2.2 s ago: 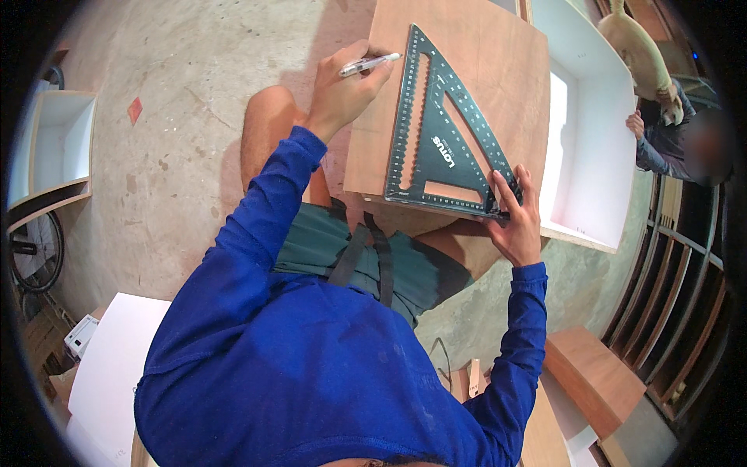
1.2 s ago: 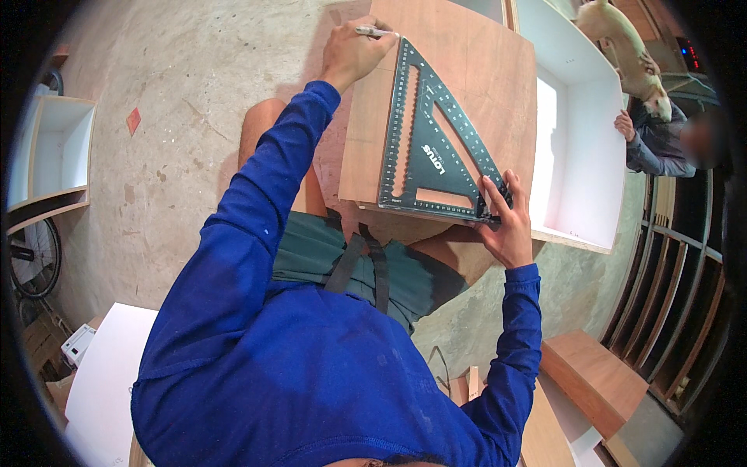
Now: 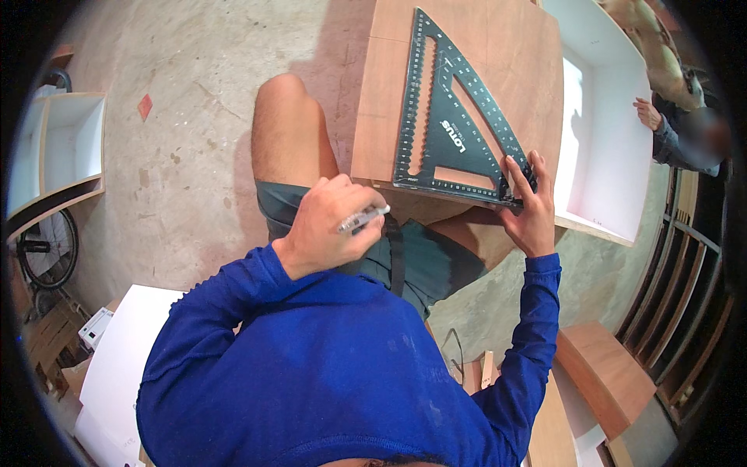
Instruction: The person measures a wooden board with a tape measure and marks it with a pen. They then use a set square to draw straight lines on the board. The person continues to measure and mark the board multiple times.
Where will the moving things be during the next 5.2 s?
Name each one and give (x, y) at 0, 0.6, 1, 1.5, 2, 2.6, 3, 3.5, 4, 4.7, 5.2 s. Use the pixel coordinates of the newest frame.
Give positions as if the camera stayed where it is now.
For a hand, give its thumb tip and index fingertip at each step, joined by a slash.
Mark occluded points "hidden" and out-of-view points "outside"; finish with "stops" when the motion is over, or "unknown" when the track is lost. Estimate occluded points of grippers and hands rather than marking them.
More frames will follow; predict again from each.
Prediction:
black triangular set square: (449, 128) (452, 128) (538, 126) (602, 187) (541, 154) (495, 138) (494, 137) (496, 136) stops
white pen: (364, 218) (315, 172) (373, 163) (509, 197) (451, 150) (411, 124) (410, 120) (411, 120) (404, 120) (404, 126) (400, 127)
left hand: (378, 221)/(379, 209) (337, 161)/(342, 140) (413, 175)/(415, 138) (518, 294)/(535, 180) (456, 208)/(479, 147) (409, 175)/(431, 119) (406, 172)/(428, 116) (407, 172)/(441, 99) (400, 169)/(430, 102) (405, 179)/(421, 121) (403, 178)/(418, 122)
right hand: (497, 205)/(509, 157) (501, 204)/(502, 195) (543, 243)/(553, 223) (499, 275)/(516, 248) (489, 216)/(486, 194) (454, 178)/(430, 186) (455, 175)/(430, 189) (452, 172)/(433, 194) (466, 184)/(461, 191) (494, 193)/(513, 190) (491, 191)/(506, 188)

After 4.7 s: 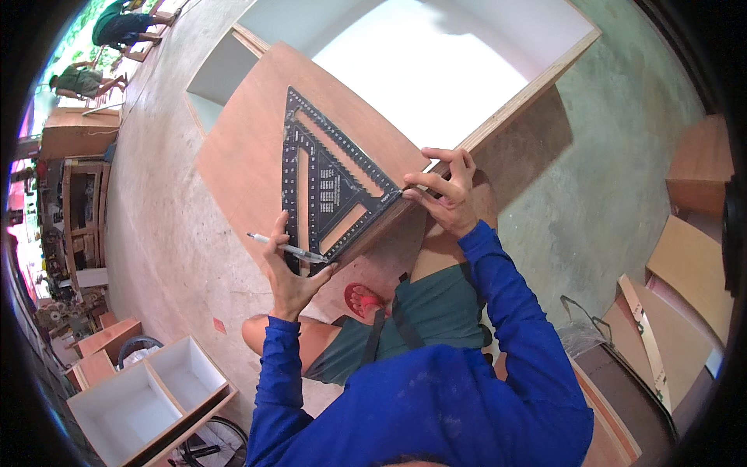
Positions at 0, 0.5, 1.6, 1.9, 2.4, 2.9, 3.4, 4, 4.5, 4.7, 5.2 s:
white pen: (287, 248) (285, 251) (283, 252) (283, 252) (288, 247) (297, 239) (336, 239) (481, 145) (380, 71) (326, 58) (314, 59)
left hand: (336, 265)/(288, 236) (334, 266)/(286, 239) (332, 265)/(283, 238) (332, 265)/(284, 237) (332, 263)/(288, 237) (340, 257)/(291, 227) (372, 269)/(332, 227) (356, 260)/(293, 195) (351, 254)/(293, 197) (351, 255)/(296, 197) (354, 254)/(300, 199)
right hand: (405, 198)/(407, 180) (401, 199)/(399, 189) (395, 201)/(396, 189) (396, 200)/(396, 190) (402, 197)/(399, 187) (410, 194)/(409, 176) (365, 270)/(354, 241) (524, 144)/(503, 128) (376, 74)/(376, 66) (321, 62)/(320, 56) (310, 59)/(310, 56)

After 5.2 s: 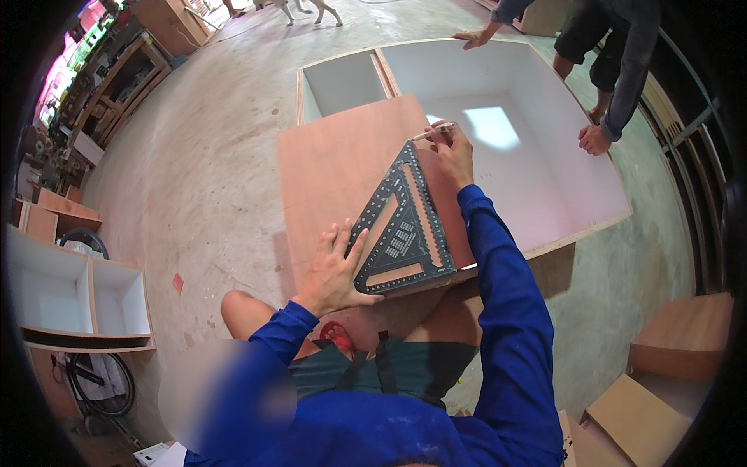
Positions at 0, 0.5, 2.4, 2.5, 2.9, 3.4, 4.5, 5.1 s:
black triangular set square: (402, 232) (402, 231) (397, 236) (397, 236) (398, 233) (373, 227) (333, 136) (384, 138)
white pen: (433, 131) (435, 132) (509, 266) (511, 263) (507, 246) (509, 248) (531, 261) (539, 263)
left hand: (377, 298)/(362, 230) (382, 298)/(365, 229) (375, 299)/(377, 266) (375, 299)/(376, 272) (379, 291)/(377, 274) (360, 263)/(354, 240) (296, 117)/(295, 122) (355, 106)/(356, 110)
right hand: (431, 129)/(431, 127) (432, 130)/(433, 128) (510, 252)/(505, 253) (512, 249)/(508, 250) (514, 228)/(512, 233) (514, 231)/(511, 235) (525, 245)/(524, 248) (535, 254)/(532, 264)

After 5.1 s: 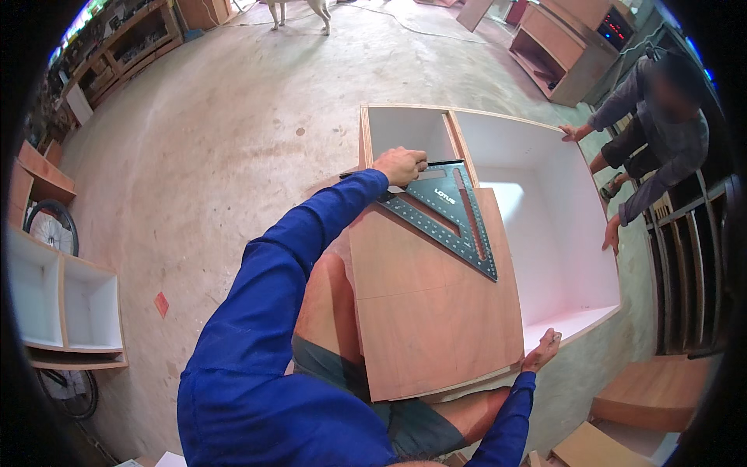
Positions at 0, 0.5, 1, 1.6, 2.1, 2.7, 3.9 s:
black triangular set square: (441, 204) (446, 213) (440, 211) (430, 209) (417, 204) (408, 205) (403, 206)
white pen: (552, 337) (551, 328) (542, 325) (525, 315) stops
left hand: (423, 165)/(419, 166) (434, 172)/(431, 172) (431, 171)/(427, 171) (421, 166)/(410, 166) (409, 161)/(404, 160) (405, 161)/(400, 160) (404, 159)/(397, 159)
right hand: (550, 330)/(545, 337) (545, 320)/(545, 327) (534, 315)/(537, 325) (511, 309)/(523, 317) (507, 307)/(520, 315) (511, 307)/(523, 316) (514, 307)/(527, 316)

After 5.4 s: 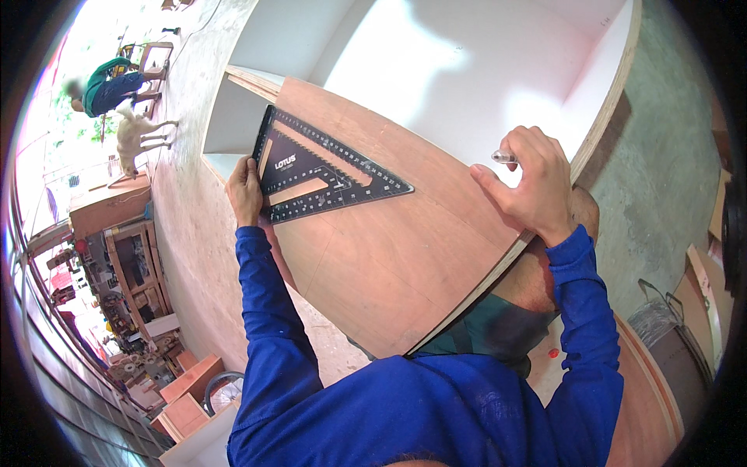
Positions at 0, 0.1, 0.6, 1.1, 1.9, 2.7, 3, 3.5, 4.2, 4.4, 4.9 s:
white pen: (504, 156) (503, 157) (503, 157) (501, 160) (501, 158) (503, 158) (507, 155) (415, 151) (411, 154) stops
left hand: (250, 158)/(252, 157) (250, 159)/(251, 156) (249, 160)/(252, 157) (249, 161)/(252, 157) (248, 163)/(250, 159) (249, 160)/(251, 156) (264, 164)/(249, 150) (284, 223)/(244, 186) (278, 226)/(243, 191) stops
right hand: (477, 170)/(508, 166) (477, 170)/(507, 165) (478, 169)/(507, 163) (478, 170)/(508, 167) (477, 169)/(506, 165) (478, 169)/(508, 165) (479, 169)/(507, 160) (406, 196)/(425, 142) (407, 199)/(425, 145) stops

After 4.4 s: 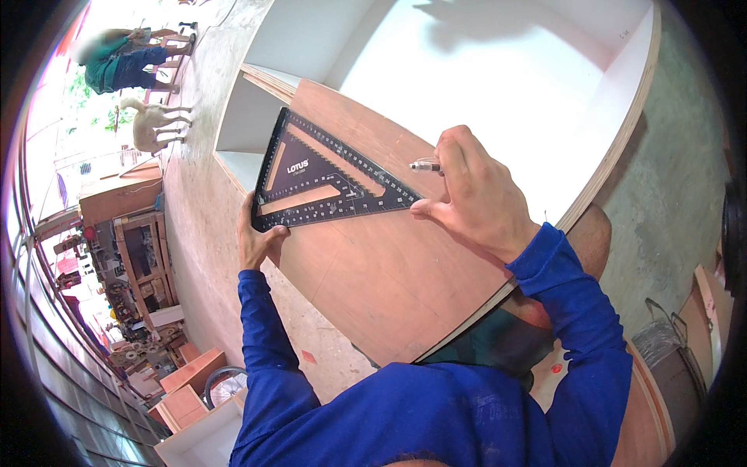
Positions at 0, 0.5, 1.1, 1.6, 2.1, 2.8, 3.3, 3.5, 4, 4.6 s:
black triangular set square: (310, 176) (310, 176) (310, 176) (310, 176) (309, 176) (315, 171) (322, 165) stops
white pen: (426, 166) (425, 166) (424, 166) (425, 165) (424, 166) (461, 147) (476, 134) (486, 131) (453, 60) (320, 72)
left hand: (287, 229)/(253, 192) (286, 228)/(254, 192) (288, 228)/(254, 191) (288, 228)/(254, 192) (287, 228)/(254, 192) (309, 208)/(266, 182) (304, 171)/(268, 172) (301, 167)/(268, 172) stops
right hand: (419, 211)/(440, 158) (419, 213)/(439, 161) (418, 212)/(440, 161) (417, 212)/(439, 159) (415, 212)/(439, 159) (438, 200)/(461, 149) (448, 179)/(473, 132) (456, 156)/(482, 128) (451, 64)/(446, 54) (309, 74)/(319, 68)

